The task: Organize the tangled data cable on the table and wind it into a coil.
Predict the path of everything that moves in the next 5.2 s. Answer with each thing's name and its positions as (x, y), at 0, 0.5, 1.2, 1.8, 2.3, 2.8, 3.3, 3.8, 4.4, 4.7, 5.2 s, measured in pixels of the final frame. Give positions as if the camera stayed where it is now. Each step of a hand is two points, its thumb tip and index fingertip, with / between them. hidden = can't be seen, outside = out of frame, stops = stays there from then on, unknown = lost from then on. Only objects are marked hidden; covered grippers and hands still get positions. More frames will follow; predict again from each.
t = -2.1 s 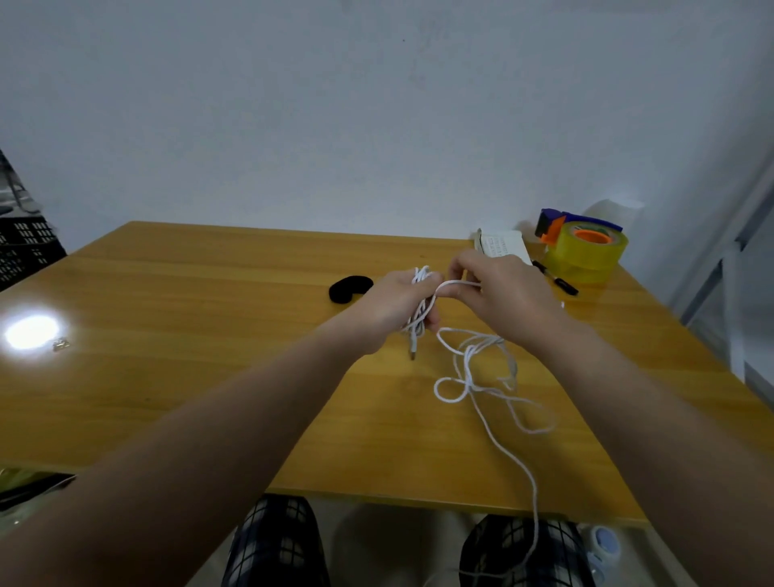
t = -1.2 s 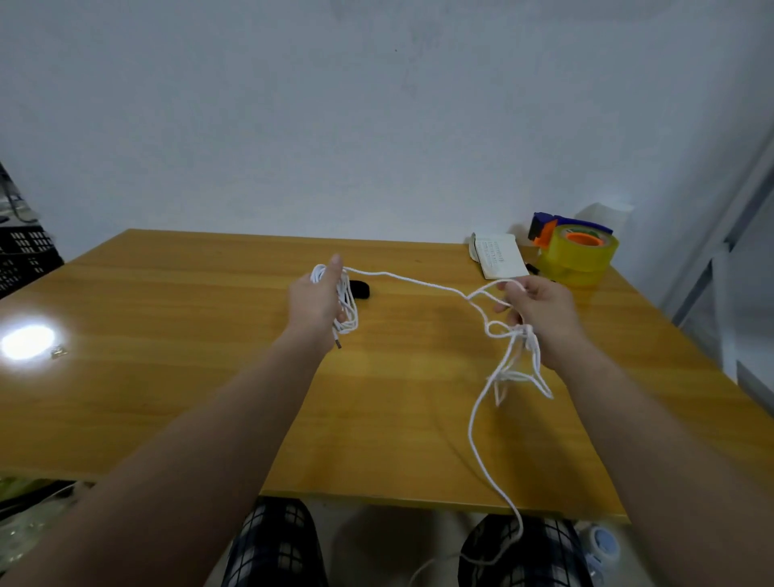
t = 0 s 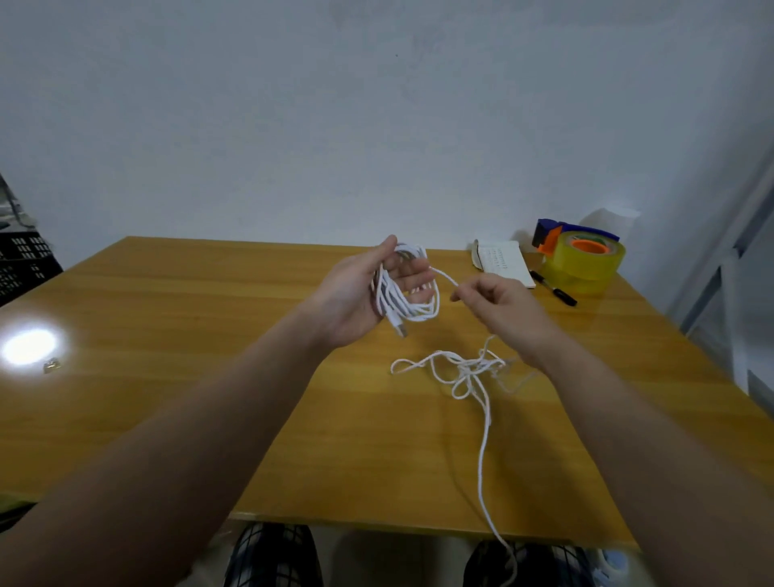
white USB data cable: (405, 303) (400, 268) (401, 255) (416, 294) (434, 327) (410, 322) (384, 318) (368, 304) (360, 279) (406, 295) (417, 316)
left hand: (398, 238)/(424, 263) (381, 228)/(399, 234) (403, 216)/(402, 228) (430, 264)/(433, 273) (459, 258)/(448, 302) (424, 268)/(405, 294) (400, 262)/(391, 300) (360, 252)/(358, 284) (328, 228)/(332, 260) (397, 232)/(376, 270) (421, 253)/(429, 270)
right hand: (461, 285)/(452, 299) (440, 300)/(425, 284) (417, 332)/(408, 306) (441, 303)/(434, 304) (444, 288)/(454, 285) (473, 307)/(485, 318) (489, 258)/(466, 308) (468, 313)/(467, 313) (529, 340)/(524, 340) (412, 296)/(416, 277) (470, 273)/(504, 309)

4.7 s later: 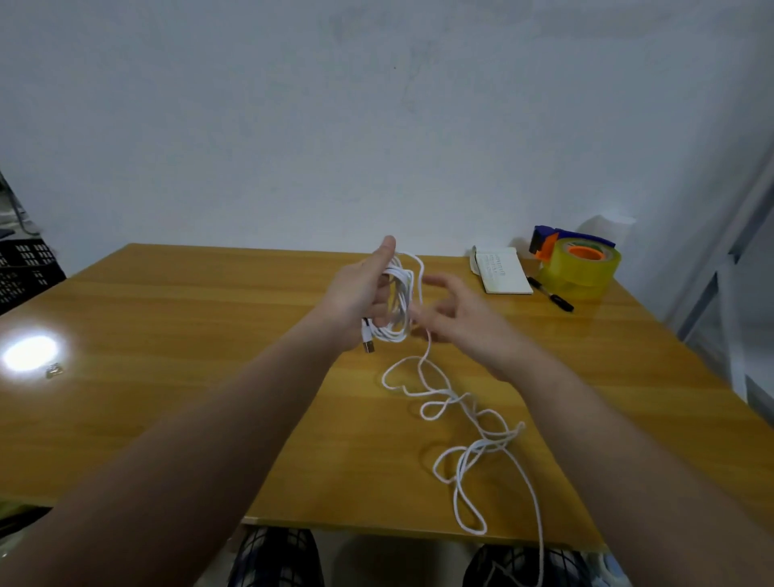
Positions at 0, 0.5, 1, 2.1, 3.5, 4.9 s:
white USB data cable: (403, 300) (414, 321) (417, 280) (431, 291) (309, 278) (433, 329)
left hand: (394, 239)/(373, 276) (417, 259)/(425, 275) (431, 257)/(435, 249) (468, 283)/(437, 315) (328, 269)/(325, 282) (434, 268)/(419, 303)
right hand: (409, 301)/(413, 283) (466, 279)/(499, 314) (423, 350)/(415, 310) (448, 293)/(463, 297) (532, 351)/(536, 346) (428, 269)/(408, 306)

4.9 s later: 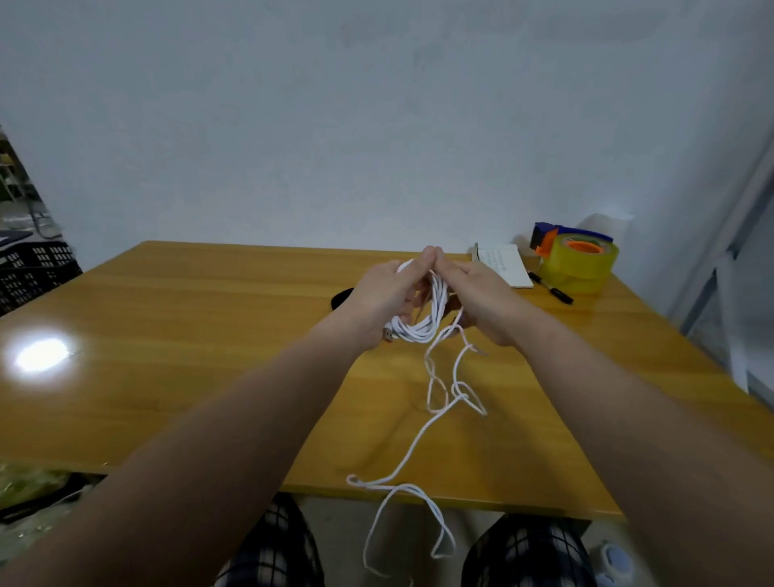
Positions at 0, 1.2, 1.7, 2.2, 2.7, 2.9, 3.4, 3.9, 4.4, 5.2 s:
white USB data cable: (434, 306) (399, 271) (388, 284) (412, 301) (398, 299) (381, 305) (384, 297) (376, 283) (415, 330) (380, 326)
left hand: (435, 248)/(422, 282) (403, 241)/(408, 247) (388, 248)/(392, 267) (442, 293)/(427, 330) (425, 293)/(405, 320) (403, 297)/(383, 320) (406, 288)/(390, 310) (400, 272)/(381, 300) (421, 277)/(403, 316) (363, 271)/(357, 312)
right hand: (429, 249)/(411, 286) (425, 319)/(400, 295) (439, 333)/(402, 321) (429, 319)/(441, 306) (432, 303)/(441, 312) (447, 289)/(428, 298) (444, 321)/(458, 311) (444, 322)/(432, 311) (448, 284)/(441, 308) (443, 329)/(441, 333)

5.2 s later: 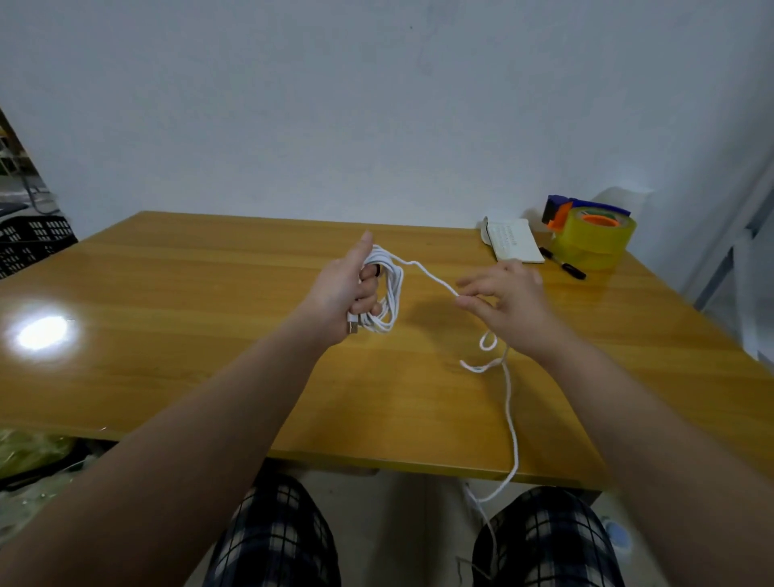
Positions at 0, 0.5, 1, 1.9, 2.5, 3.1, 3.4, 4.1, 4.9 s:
white USB data cable: (389, 292) (404, 295) (445, 302) (374, 264) (419, 282) (439, 309) (403, 288) (410, 326) (424, 335)
left hand: (373, 233)/(365, 276) (405, 240)/(384, 277) (417, 228)/(424, 275) (373, 235)/(375, 242) (453, 291)/(435, 293) (457, 336)/(438, 311) (431, 283)/(406, 298) (426, 278)/(398, 302) (422, 259)/(424, 301)
right hand: (456, 296)/(452, 301) (474, 294)/(454, 286) (474, 246)/(472, 268) (428, 343)/(410, 340) (449, 302)/(449, 262) (460, 261)/(460, 275) (488, 295)/(490, 310) (436, 322)/(434, 281) (420, 284)/(417, 316)

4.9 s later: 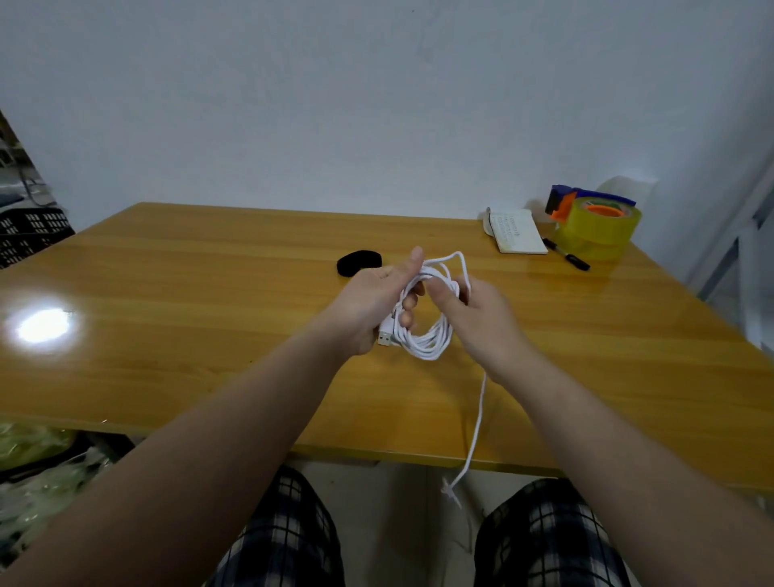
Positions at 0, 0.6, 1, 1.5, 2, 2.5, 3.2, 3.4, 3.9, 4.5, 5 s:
white USB data cable: (428, 327) (436, 309) (434, 300) (405, 279) (384, 270) (426, 292) (418, 329) (420, 318) (402, 278) (398, 261) (415, 294)
left hand: (426, 249)/(428, 292) (430, 234)/(415, 278) (429, 234)/(436, 268) (401, 233)/(412, 246) (386, 240)/(383, 252) (438, 291)/(434, 298) (430, 278)/(414, 314) (418, 253)/(403, 298) (404, 239)/(421, 245) (420, 269)/(410, 270) (446, 317)/(403, 310)
right hand: (424, 274)/(421, 308) (445, 250)/(442, 304) (463, 261)/(497, 305) (449, 314)/(433, 302) (429, 325)/(416, 307) (451, 293)/(452, 296) (471, 290)/(463, 289) (463, 287)/(459, 293) (451, 314)/(437, 316) (411, 316)/(400, 313) (432, 302)/(463, 295)

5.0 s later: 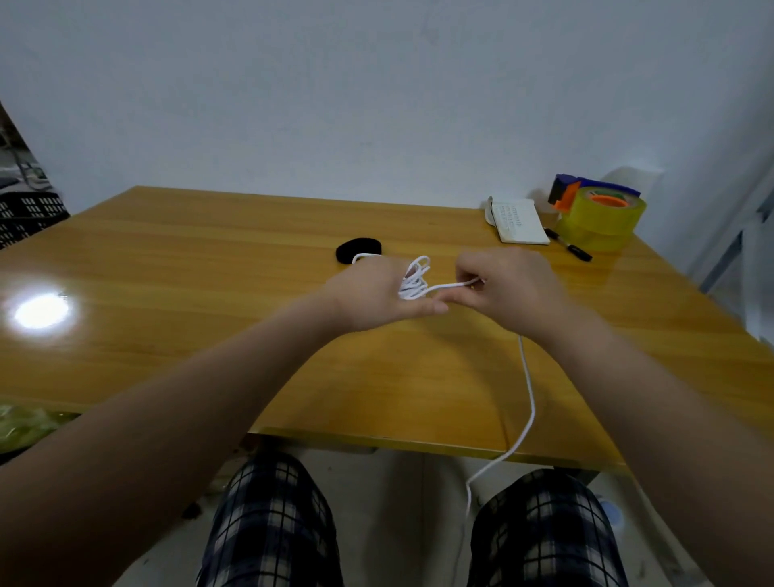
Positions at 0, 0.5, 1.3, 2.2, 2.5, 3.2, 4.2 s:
white USB data cable: (415, 281) (411, 306) (416, 280) (423, 264) (390, 243) (383, 263) (419, 333)
left hand: (446, 304)/(402, 297) (426, 261)/(406, 296) (415, 224)/(391, 259) (401, 216)/(390, 246) (387, 213)/(393, 226) (398, 279)/(394, 271) (408, 245)/(406, 305)
right hand: (432, 290)/(464, 283) (499, 241)/(478, 249) (438, 297)/(434, 299) (488, 280)/(474, 308) (447, 298)/(449, 308) (422, 311)/(397, 307) (410, 305)/(406, 272)

